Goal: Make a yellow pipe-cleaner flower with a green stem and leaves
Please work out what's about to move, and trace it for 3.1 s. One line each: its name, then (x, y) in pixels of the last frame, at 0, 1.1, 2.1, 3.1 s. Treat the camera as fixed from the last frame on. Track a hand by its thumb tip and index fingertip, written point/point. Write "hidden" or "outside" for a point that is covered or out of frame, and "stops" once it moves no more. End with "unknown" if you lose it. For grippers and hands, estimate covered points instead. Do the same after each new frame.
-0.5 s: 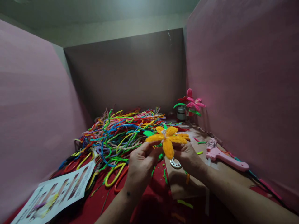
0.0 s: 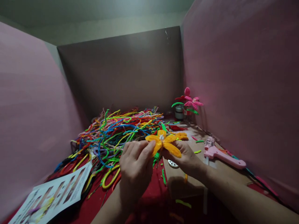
yellow pipe-cleaner flower with green stem and leaves: (163, 142) (165, 144) (166, 147) (174, 128)
left hand: (151, 150)/(157, 144) (156, 154)/(161, 148) (157, 162)/(165, 155) (180, 155)/(174, 164)
right hand: (162, 153)/(162, 154) (165, 153)/(167, 159) (168, 152)/(169, 161) (176, 128)/(172, 133)

